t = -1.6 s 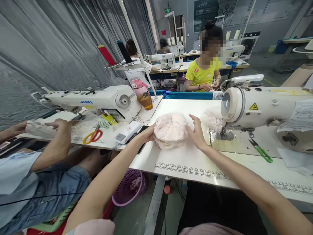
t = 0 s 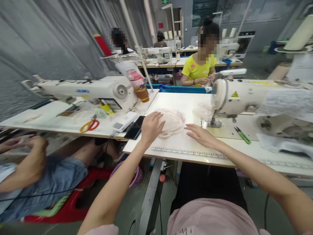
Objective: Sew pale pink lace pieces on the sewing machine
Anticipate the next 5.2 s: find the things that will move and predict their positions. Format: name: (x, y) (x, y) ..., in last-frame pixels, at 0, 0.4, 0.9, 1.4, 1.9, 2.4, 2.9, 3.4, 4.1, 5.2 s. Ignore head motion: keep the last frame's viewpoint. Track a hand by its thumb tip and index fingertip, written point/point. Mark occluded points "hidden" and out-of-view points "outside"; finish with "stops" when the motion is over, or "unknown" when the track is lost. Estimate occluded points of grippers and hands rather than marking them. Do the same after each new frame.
pale pink lace piece: hidden (170, 119) (168, 116) (158, 96) (213, 141) (210, 140) (210, 137) (206, 137) (209, 133) (208, 134)
green thread snips: (243, 136) (243, 136) (249, 133) (250, 130) (251, 133) stops
left hand: (164, 121)/(163, 114) (175, 117)/(175, 120) (163, 106)/(162, 108) (153, 83)/(152, 84) (212, 125)/(211, 126) (216, 138)/(217, 127) (215, 136)/(218, 125) (206, 126)/(204, 126) (210, 123)/(207, 122) (211, 124)/(209, 124)
right hand: (187, 133)/(183, 128) (228, 144)/(223, 138) (254, 142)/(247, 132) (248, 140)/(242, 132) (238, 134)/(229, 129) (223, 127)/(214, 125) (224, 125)/(216, 123) (218, 125)/(215, 122) (216, 122)/(218, 124) (215, 123)/(216, 126)

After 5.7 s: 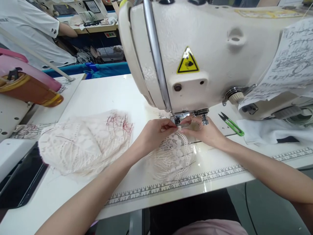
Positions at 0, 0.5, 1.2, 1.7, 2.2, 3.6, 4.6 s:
pale pink lace piece: (172, 155) (171, 151) (174, 152) (173, 152) (174, 151) (174, 148) (170, 140)
left hand: (176, 128)/(176, 132) (175, 124)/(175, 127) (183, 144)/(182, 130) (182, 143)/(179, 128) (182, 142)/(179, 128) (183, 140)/(179, 125) (183, 166)/(184, 157)
right hand: (180, 130)/(182, 125) (192, 128)/(181, 127) (192, 129)/(180, 127) (193, 130)/(180, 126) (194, 130)/(181, 125) (193, 130)/(181, 124) (194, 132)/(187, 139)

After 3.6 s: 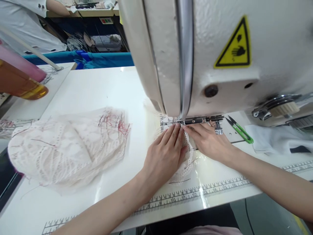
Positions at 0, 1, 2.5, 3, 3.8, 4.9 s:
pale pink lace piece: (177, 155) (174, 147) (180, 141) (176, 140) (174, 138) (175, 135)
left hand: (187, 146)/(184, 129) (190, 180)/(191, 169) (192, 161)/(183, 158) (179, 152)/(182, 155) (181, 152)/(183, 143) (180, 148)/(188, 138)
right hand: (199, 135)/(185, 127) (202, 139)/(193, 146) (194, 151)/(196, 152) (192, 152)/(191, 151) (193, 148)/(189, 146) (194, 138)/(188, 135)

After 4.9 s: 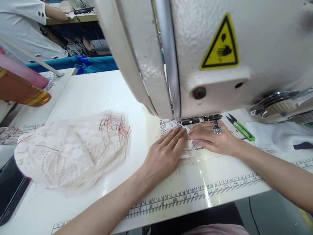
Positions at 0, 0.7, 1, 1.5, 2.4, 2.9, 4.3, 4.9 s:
pale pink lace piece: (175, 136) (168, 135) (167, 133) (169, 130) (168, 129) (166, 127) (163, 127) (162, 126)
left hand: (180, 148)/(188, 138) (169, 146)/(177, 138) (169, 143)/(176, 134) (174, 144)/(178, 130) (179, 142)/(184, 132) (171, 140)/(179, 136) (175, 142)/(181, 130) (179, 141)/(182, 128)
right hand: (193, 138)/(188, 135) (186, 143)/(179, 147) (188, 138)/(180, 142) (190, 136)/(182, 138) (193, 132)/(186, 132) (189, 135)/(179, 136) (189, 137)/(181, 143) (193, 131)/(189, 134)

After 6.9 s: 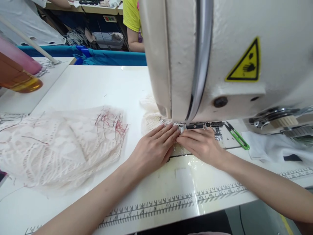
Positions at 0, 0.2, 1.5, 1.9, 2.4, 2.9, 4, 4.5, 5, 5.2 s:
left hand: (174, 144)/(182, 133) (174, 144)/(181, 133) (177, 143)/(180, 132) (178, 143)/(181, 131) (178, 142)/(181, 130) (178, 145)/(182, 134) (176, 142)/(179, 129) (173, 130)/(174, 123) unknown
right hand: (186, 138)/(177, 141) (187, 138)/(179, 142) (186, 136)/(179, 137) (188, 133)/(181, 135) (189, 132)/(180, 131) (186, 142)/(184, 133) (189, 138)/(184, 129) (194, 130)/(189, 129) (191, 131)/(196, 134) (193, 131)/(193, 130)

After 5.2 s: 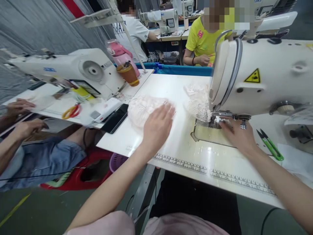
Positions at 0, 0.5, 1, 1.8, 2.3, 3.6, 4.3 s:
pale pink lace piece: hidden (150, 111) (195, 138) (204, 141) (204, 134) (202, 129) (205, 126)
left hand: (172, 120)/(176, 108) (146, 108)/(149, 107) (206, 163)/(209, 155) (206, 136)/(212, 126) (207, 128)/(212, 122) (190, 139)/(198, 136) (201, 123)/(207, 128)
right hand: (221, 123)/(221, 125) (221, 122)/(220, 120) (221, 122)/(219, 118) (221, 129)/(212, 129) (222, 130)/(214, 124) (223, 134)/(212, 129) (218, 130)/(210, 129)

